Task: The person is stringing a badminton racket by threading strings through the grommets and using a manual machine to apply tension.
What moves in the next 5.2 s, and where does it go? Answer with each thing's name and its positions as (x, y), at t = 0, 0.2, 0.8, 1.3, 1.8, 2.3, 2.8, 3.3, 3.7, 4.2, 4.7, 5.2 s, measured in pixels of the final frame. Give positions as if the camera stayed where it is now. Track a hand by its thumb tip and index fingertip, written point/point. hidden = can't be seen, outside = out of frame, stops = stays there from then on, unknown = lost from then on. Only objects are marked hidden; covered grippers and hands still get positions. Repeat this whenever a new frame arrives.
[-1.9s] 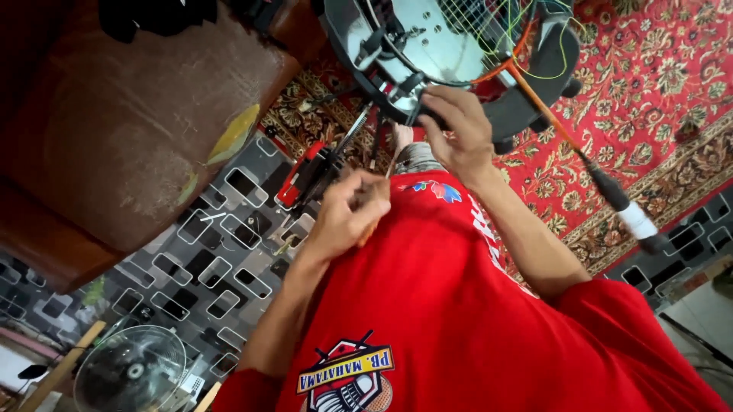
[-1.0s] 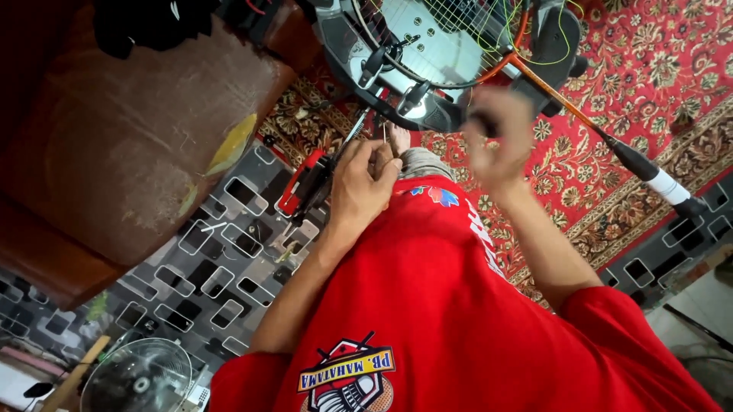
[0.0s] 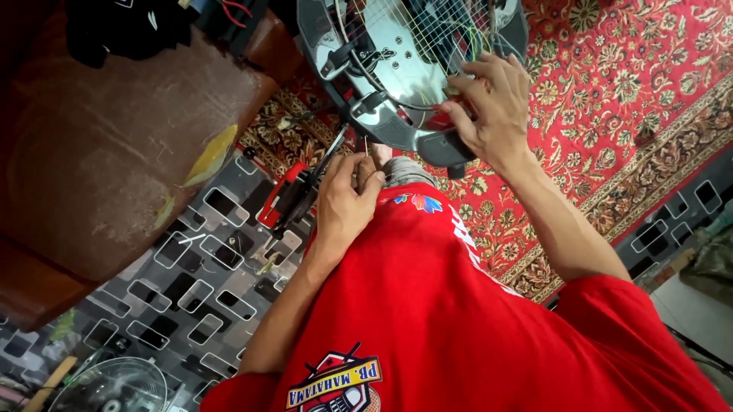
orange badminton racket: (467, 92) (451, 105) (458, 96) (458, 96) (458, 96) (458, 96) (458, 96) (528, 172) (538, 121) (711, 105) (650, 152) (684, 138)
stringing machine turntable: (412, 51) (405, 54) (412, 48) (412, 48) (412, 48) (412, 48) (412, 48) (476, 99) (496, 83) (510, 74) (525, 78) (517, 82)
orange-handled stringing awl: (365, 169) (364, 170) (364, 170) (358, 171) (359, 174) (413, 187) hidden hidden hidden hidden hidden hidden
red-handled pliers: hidden hidden hidden hidden hidden hidden hidden outside outside (242, 6) (489, 127) (500, 127)
yellow-green racket string: (470, 48) (470, 48) (466, 72) (510, 72) (508, 92) (461, 69) (411, 44) (512, 124) (551, 155) (618, 121) (584, 131) (619, 141)
left hand: (379, 177)/(369, 163) (377, 178)/(367, 161) (378, 178)/(367, 161) (373, 179)/(360, 162) (380, 181)/(362, 161) (433, 187)/(418, 157) (386, 173)/(384, 154) outside outside (237, 8)/(256, 1) (493, 150)/(489, 134) (504, 151)/(488, 151)
right hand: (441, 97)/(455, 79) (490, 66)/(504, 48) (470, 70)/(474, 81) (556, 82)/(555, 96) outside (426, 194)/(413, 178) (427, 165)/(397, 170) (553, 246)/(534, 237) (514, 222)/(498, 218) (514, 162)/(557, 145) (510, 158)/(506, 158) (537, 160)/(541, 153)

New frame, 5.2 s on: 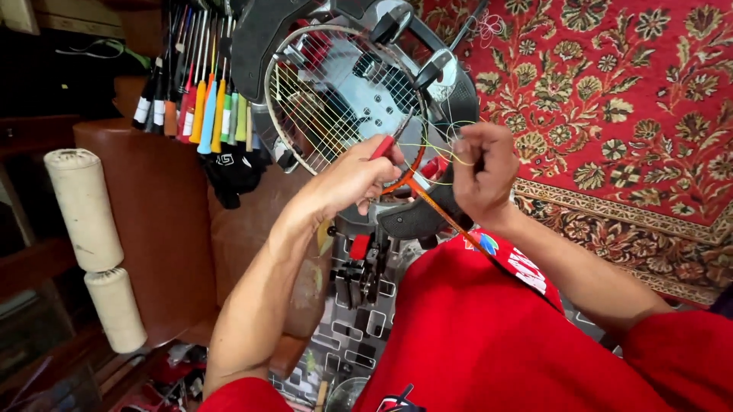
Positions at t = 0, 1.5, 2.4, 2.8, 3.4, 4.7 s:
orange badminton racket: (409, 179) (401, 161) (422, 102) (433, 108) stops
stringing machine turntable: (353, 109) (357, 97) (408, 67) (401, 57) (404, 57) (403, 62)
red-handled pliers: (387, 143) (349, 145) (372, 193) (424, 54) (437, 53) (412, 77)
yellow-green racket string: (449, 140) (447, 119) (464, 58) (461, 62) (463, 63) (459, 72)
left hand: (394, 173)/(401, 165) (359, 171)/(349, 152) (380, 217)/(371, 203) (422, 88)/(407, 79) (430, 85)/(420, 101) (437, 60)/(424, 93)
right hand: (466, 138)/(467, 128) (417, 143)/(436, 155) (451, 71)/(470, 104) (449, 97)/(471, 121) (453, 102)/(470, 124) (456, 99)/(477, 125)

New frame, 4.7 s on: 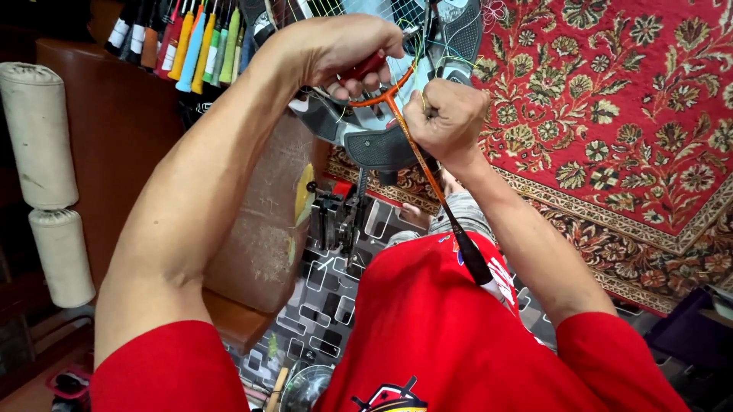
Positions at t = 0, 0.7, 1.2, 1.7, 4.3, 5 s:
orange badminton racket: (388, 96) (391, 98) (385, 108) (397, 141) hidden hidden
stringing machine turntable: (366, 46) (371, 51) (364, 47) (416, 48) hidden outside
orange-handled stringing awl: hidden hidden hidden hidden (349, 176) (301, 212)
red-handled pliers: (372, 62) (398, 33) (369, 50) (219, 173) hidden hidden
yellow-green racket string: (421, 63) (423, 67) (436, 71) (404, 88) hidden hidden
left hand: (399, 47)/(383, 80) (404, 52)/(373, 66) (363, 70)/(336, 88) (240, 172)/(245, 177) (353, 167)/(347, 167) (365, 222)/(365, 221)
right hand: (418, 91)/(436, 120) (424, 95)/(441, 123) (422, 103)/(440, 128) (433, 98)/(432, 82) unknown

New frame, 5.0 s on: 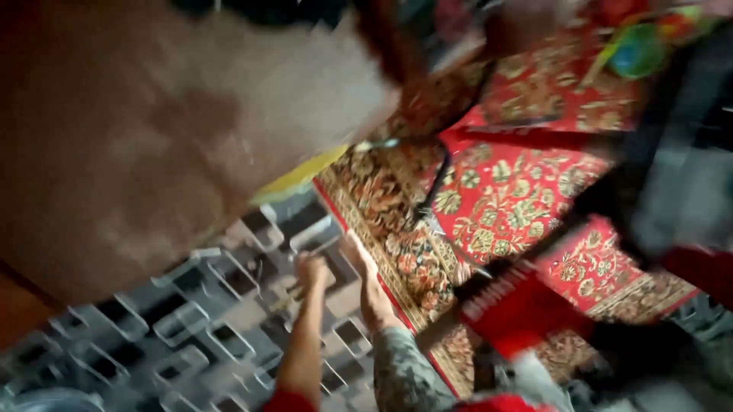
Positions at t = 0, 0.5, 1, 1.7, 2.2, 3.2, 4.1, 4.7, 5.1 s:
stringing machine turntable: (681, 160) (688, 116) outside outside outside outside stops
orange-handled stringing awl: (347, 228) (438, 369) hidden hidden outside outside outside outside outside
left hand: (315, 251)/(308, 248) (439, 362)/(428, 323) outside outside outside outside outside outside outside

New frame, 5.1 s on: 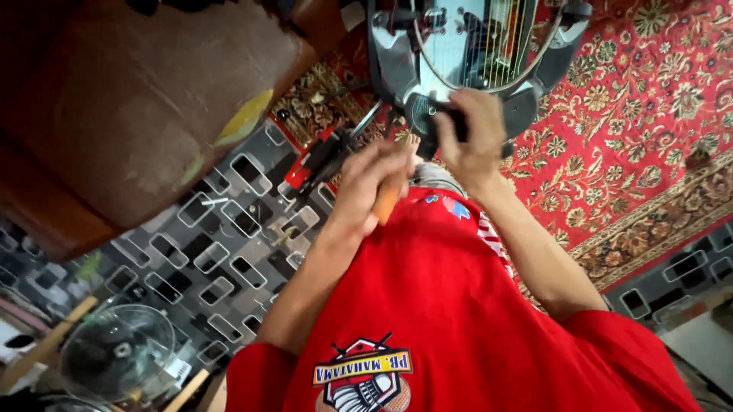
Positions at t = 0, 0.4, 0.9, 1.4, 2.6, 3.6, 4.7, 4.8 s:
orange badminton racket: (493, 17) (502, 28) (473, 27) (473, 27) (459, 48) (456, 36) outside outside
stringing machine turntable: (475, 34) (490, 41) (459, 41) (459, 41) (446, 53) (452, 50) (471, 27) (471, 27)
orange-handled stringing awl: (389, 192) (407, 175) (428, 154) (445, 135) (438, 130) hidden (171, 102) (143, 85)
yellow-green racket string: (495, 63) (520, 68) (483, 60) (477, 67) (467, 66) (477, 95) (278, 149) (279, 141)
left hand: (405, 157)/(407, 155) (270, 369)/(272, 369) (441, 126)/(427, 116) (450, 99)/(441, 108) (441, 97)/(430, 98) (279, 356)/(265, 335) (159, 32)/(174, 10) outside
right hand: (439, 108)/(451, 93) (415, 130)/(423, 132) (396, 212)/(398, 207) (439, 206)/(440, 202) (475, 141)/(470, 112) (431, 108)/(431, 99) (449, 211)/(441, 205) (486, 211)/(482, 204)

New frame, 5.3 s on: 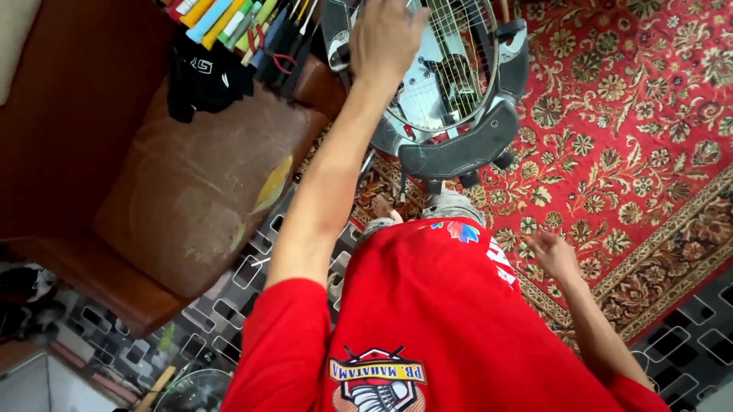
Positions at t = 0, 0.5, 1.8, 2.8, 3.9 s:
orange badminton racket: (438, 29) (438, 29) (389, 52) outside outside
stringing machine turntable: (426, 69) (426, 69) (427, 64) (410, 52) (410, 52)
orange-handled stringing awl: (159, 139) (158, 69) (343, 130) hidden (334, 159)
yellow-green racket string: (458, 74) (466, 78) (480, 58) hidden hidden
left hand: (431, 7)/(411, 2) outside (344, 99)/(333, 85) (336, 97)/(329, 79) (312, 114)/(316, 107)
right hand: (524, 241)/(531, 240) (546, 170)/(546, 158) (392, 43)/(385, 38) (508, 224)/(512, 214) (469, 229)/(467, 191)

